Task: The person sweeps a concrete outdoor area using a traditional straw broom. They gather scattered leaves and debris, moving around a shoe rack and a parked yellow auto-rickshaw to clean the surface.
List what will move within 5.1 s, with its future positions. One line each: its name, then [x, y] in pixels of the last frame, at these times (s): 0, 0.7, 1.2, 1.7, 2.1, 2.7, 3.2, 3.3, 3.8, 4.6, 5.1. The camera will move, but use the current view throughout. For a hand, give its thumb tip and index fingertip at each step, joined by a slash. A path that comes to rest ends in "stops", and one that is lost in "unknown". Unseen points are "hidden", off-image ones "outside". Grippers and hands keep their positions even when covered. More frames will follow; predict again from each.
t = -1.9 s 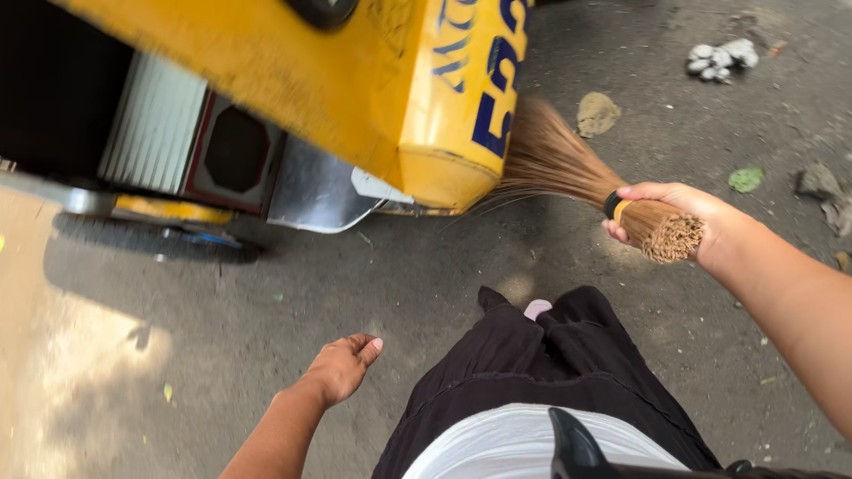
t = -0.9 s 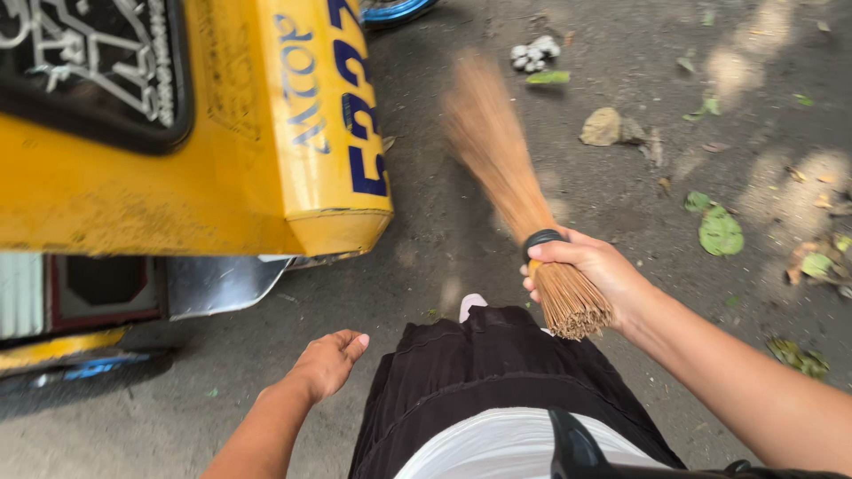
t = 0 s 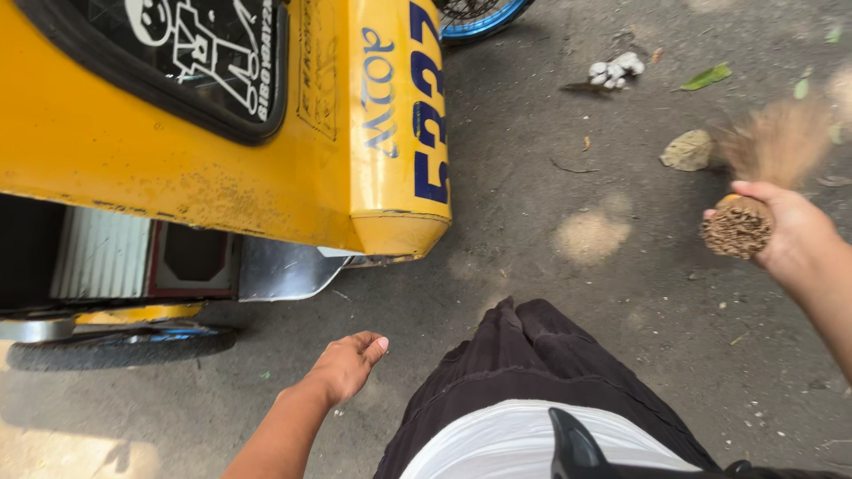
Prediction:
straw broom: [756, 184] [658, 278] outside outside outside outside outside outside [702, 24] [828, 76] outside
broad tan dry leaf: [688, 150] [688, 150] [775, 124] outside outside outside stops
long narrow green leaf: [706, 77] [706, 77] [706, 77] [706, 77] [706, 77] [706, 77] outside outside outside stops
narrow tan dry leaf: [586, 89] outside stops
left hand: [384, 343]/[375, 342] [483, 294]/[463, 287] [524, 214]/[495, 213] [581, 178]/[546, 186] [592, 148]/[559, 157] [514, 74]/[490, 92] [534, 28]/[510, 44] [539, 25]/[516, 41] [538, 27]/[514, 39] [555, 22]/[532, 36] [595, 20]/[572, 31]
right hand: [740, 184]/[740, 189] [688, 326]/[675, 323] [832, 241]/outside outside outside [709, 4]/[687, 37] outside outside [737, 30]/[712, 62] outside/[851, 126] outside

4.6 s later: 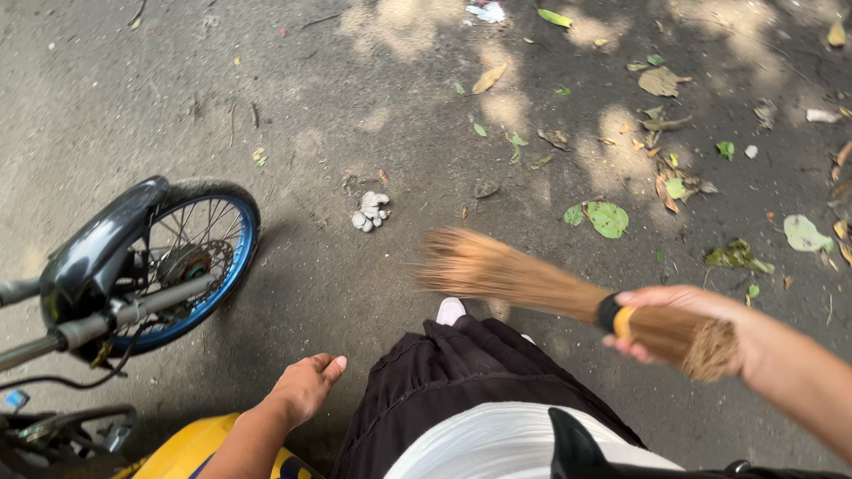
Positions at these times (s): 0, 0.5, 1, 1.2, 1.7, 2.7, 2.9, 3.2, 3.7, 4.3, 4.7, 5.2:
straw broom: [572, 297] [727, 281] [793, 434] [696, 333] [735, 153] [808, 132] [830, 120] [778, 187] [598, 45] [704, 93] [656, 37] outside
left hand: [344, 359]/[329, 361] [371, 325]/[354, 324] [466, 246]/[446, 243] [469, 234]/[445, 234] [492, 212]/[467, 215] [521, 192]/[491, 197] [538, 177]/[507, 184] [533, 152]/[506, 162] [436, 166]/[408, 175] [455, 150]/[437, 163] [483, 136]/[462, 156] [527, 129]/[500, 147]
right hand: [621, 299]/[616, 316] [707, 355]/[708, 360] [756, 393]/[742, 419] [694, 302]/[681, 319] [713, 250]/[719, 222] [806, 185]/[791, 192] [786, 186]/[789, 181] [732, 182]/[730, 193] [627, 91]/[608, 91] [695, 126]/[694, 142] [682, 82]/[671, 87] [757, 22]/[757, 43]

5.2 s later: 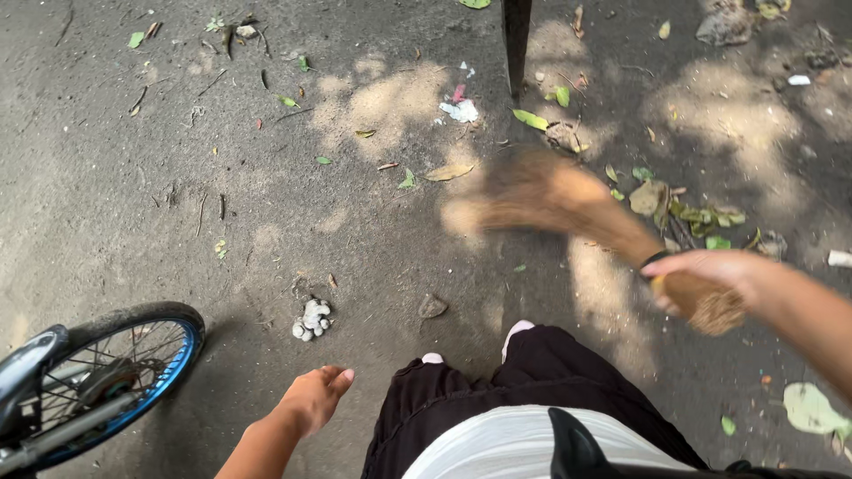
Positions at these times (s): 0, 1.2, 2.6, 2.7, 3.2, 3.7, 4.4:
straw broom: [612, 229] [552, 202] outside outside outside [776, 370] outside
left hand: [352, 372]/[339, 372] [402, 356]/[382, 360] [408, 334]/[389, 331] [401, 334]/[385, 328] [453, 304]/[437, 296] [425, 319]/[405, 315] [485, 303]/[465, 297]
right hand: [642, 271]/[651, 286] [614, 256]/[600, 230] [826, 424]/[848, 432] [799, 449]/[808, 462] outside [769, 423]/[754, 441] outside

